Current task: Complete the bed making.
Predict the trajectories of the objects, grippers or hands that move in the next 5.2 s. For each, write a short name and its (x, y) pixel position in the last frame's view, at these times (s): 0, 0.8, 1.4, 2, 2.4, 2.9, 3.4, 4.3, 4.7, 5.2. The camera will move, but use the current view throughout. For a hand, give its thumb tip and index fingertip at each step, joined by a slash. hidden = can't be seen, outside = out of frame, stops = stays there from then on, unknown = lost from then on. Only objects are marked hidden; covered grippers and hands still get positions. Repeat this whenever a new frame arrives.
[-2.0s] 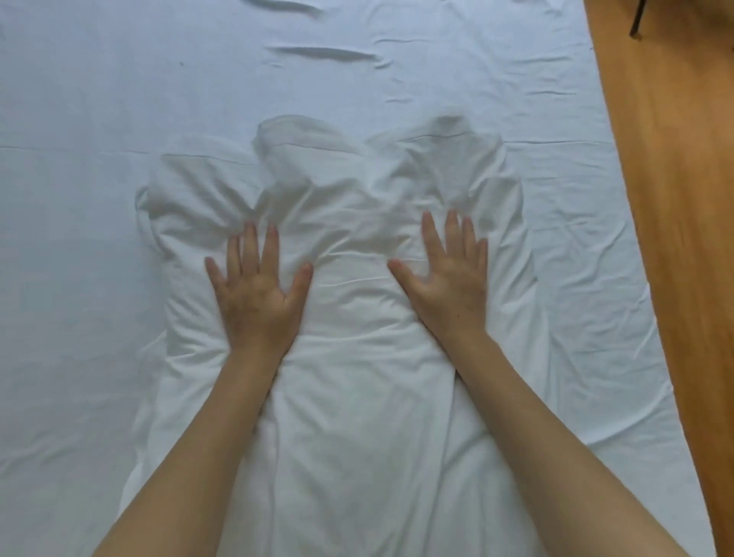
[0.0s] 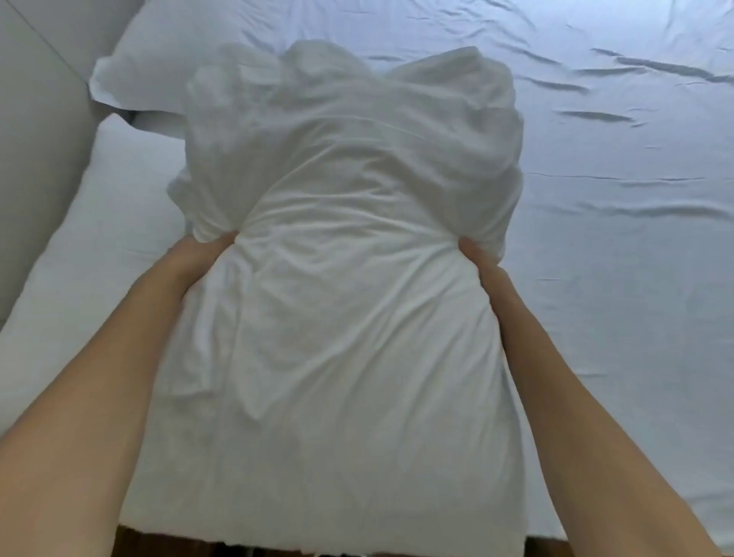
folded white duvet: (344, 287) (317, 298) stops
white pillow: (97, 264) (97, 264) (97, 264) (97, 264) (97, 264) (96, 274) outside (576, 291) (591, 348) (585, 324)
left hand: (258, 220)/(216, 238) (323, 415)/(297, 377) (281, 389)/(251, 354) (41, 292)/(30, 270) (76, 274)/(45, 260) (76, 277)/(51, 253) outside (610, 166)/(580, 100) (579, 378)/(517, 311) (308, 391)/(285, 361)
right hand: (458, 243)/(461, 259) (383, 409)/(403, 359) (429, 338)/(448, 283) (114, 272)/(149, 239) (92, 278)/(138, 255) (140, 278)/(190, 267) (15, 252)/(33, 237) outside outside (497, 365)/(514, 323)

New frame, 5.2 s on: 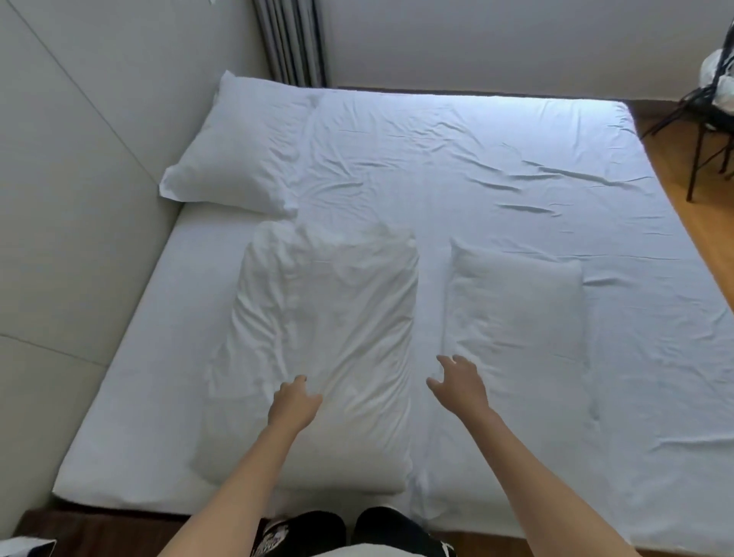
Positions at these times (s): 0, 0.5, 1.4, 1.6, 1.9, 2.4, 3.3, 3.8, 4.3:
white pillow: (243, 147) (243, 147) (243, 147) (243, 147) (243, 147) (243, 147) (236, 156) (221, 182) (186, 242)
left hand: (318, 394)/(303, 378) (214, 417)/(208, 407) (211, 384)/(198, 369) (201, 363)/(191, 347) (168, 317)/(161, 303) (196, 216)/(194, 205) (221, 171)/(209, 171) (196, 211)/(189, 216) (139, 270)/(126, 289)
right hand: (428, 376)/(442, 353) (316, 386)/(333, 364) (324, 360)/(335, 336) (314, 343)/(327, 321) (275, 296)/(293, 278) (250, 229)/(268, 213) (255, 179)/(273, 176) (234, 231)/(248, 234) (179, 290)/(213, 282)

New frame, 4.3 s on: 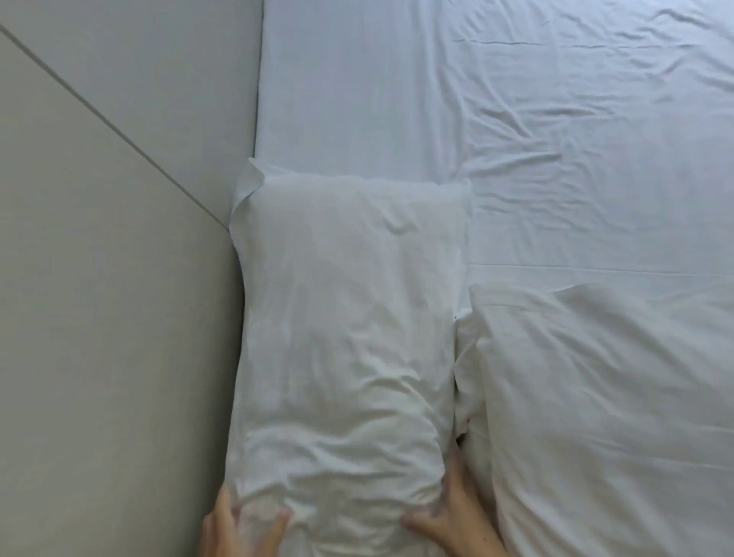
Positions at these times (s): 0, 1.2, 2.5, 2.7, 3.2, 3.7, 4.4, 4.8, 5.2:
folded white duvet: (614, 436) (614, 436) (614, 436) (614, 436) (614, 436) (614, 436) (614, 436) (614, 436) (555, 486)
white pillow: (350, 385) (371, 501) hidden hidden hidden outside outside stops
left hand: (294, 508)/(233, 477) (270, 491)/(216, 452) unknown
right hand: (381, 518)/(393, 428) (505, 526)/(496, 448) unknown

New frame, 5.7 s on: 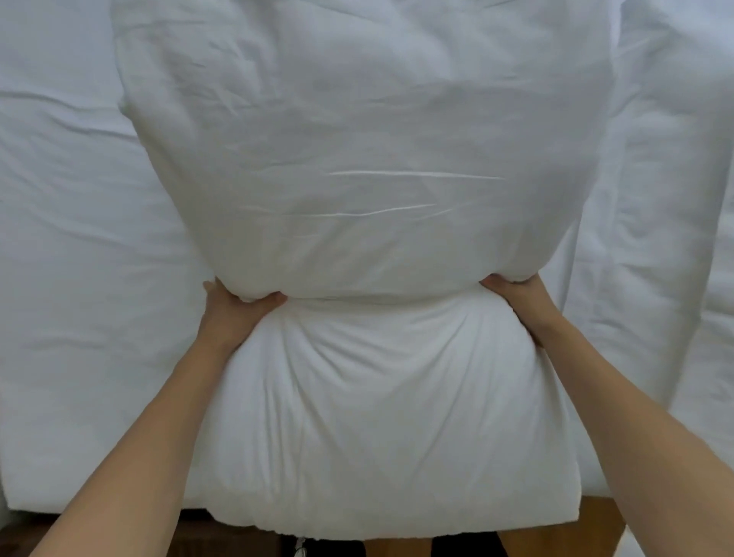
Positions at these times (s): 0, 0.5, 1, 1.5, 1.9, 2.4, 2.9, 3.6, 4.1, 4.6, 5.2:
folded white duvet: (378, 276) (377, 265) (299, 270) (148, 235) (93, 223) stops
white pillow: (709, 368) (709, 368) (709, 368) (709, 368) (709, 368) (709, 368) (709, 368) outside (375, 465) outside (20, 209)
left hand: (286, 294)/(239, 268) (276, 296)/(249, 264) outside outside (42, 402)/outside (391, 477)/(354, 413) outside outside unknown
right hand: (472, 275)/(487, 252) (490, 277)/(486, 259) (293, 365)/(335, 297) (27, 286)/(135, 216) (104, 417)/(123, 334) (542, 465)/(609, 373) outside outside unknown

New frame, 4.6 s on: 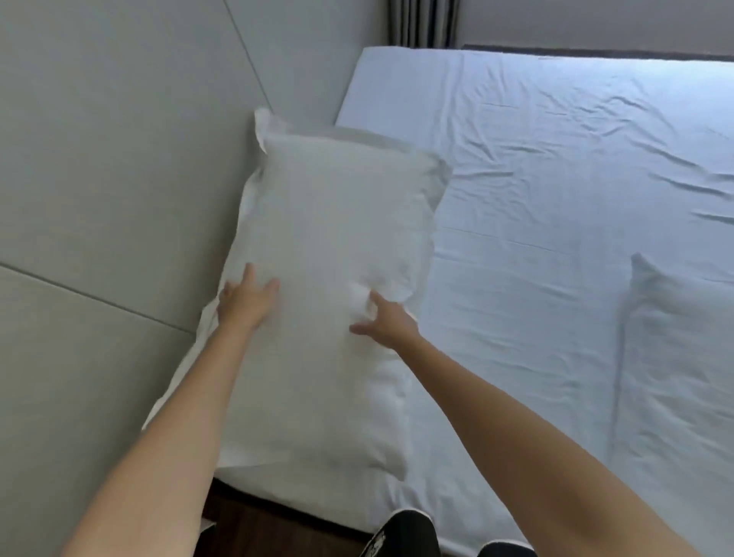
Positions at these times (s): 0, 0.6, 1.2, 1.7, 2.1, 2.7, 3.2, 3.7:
white pillow: (688, 402) (688, 402) (688, 402) outside outside (596, 359) (268, 306) (268, 317)
white pillow: (315, 299) (261, 292) (261, 292) (261, 292) (261, 292) (261, 292) hidden hidden
left hand: (279, 279)/(247, 268) (411, 343)/(394, 316) (726, 466)/(672, 420) (728, 456)/(665, 402) (733, 435)/(702, 382) (520, 307)/(494, 225) (175, 230)/(163, 174) (272, 278)/(244, 252)
right hand: (346, 321)/(372, 287) (450, 368)/(462, 339) outside outside outside outside/(717, 322) (341, 236)/(372, 211) (308, 290)/(325, 244)

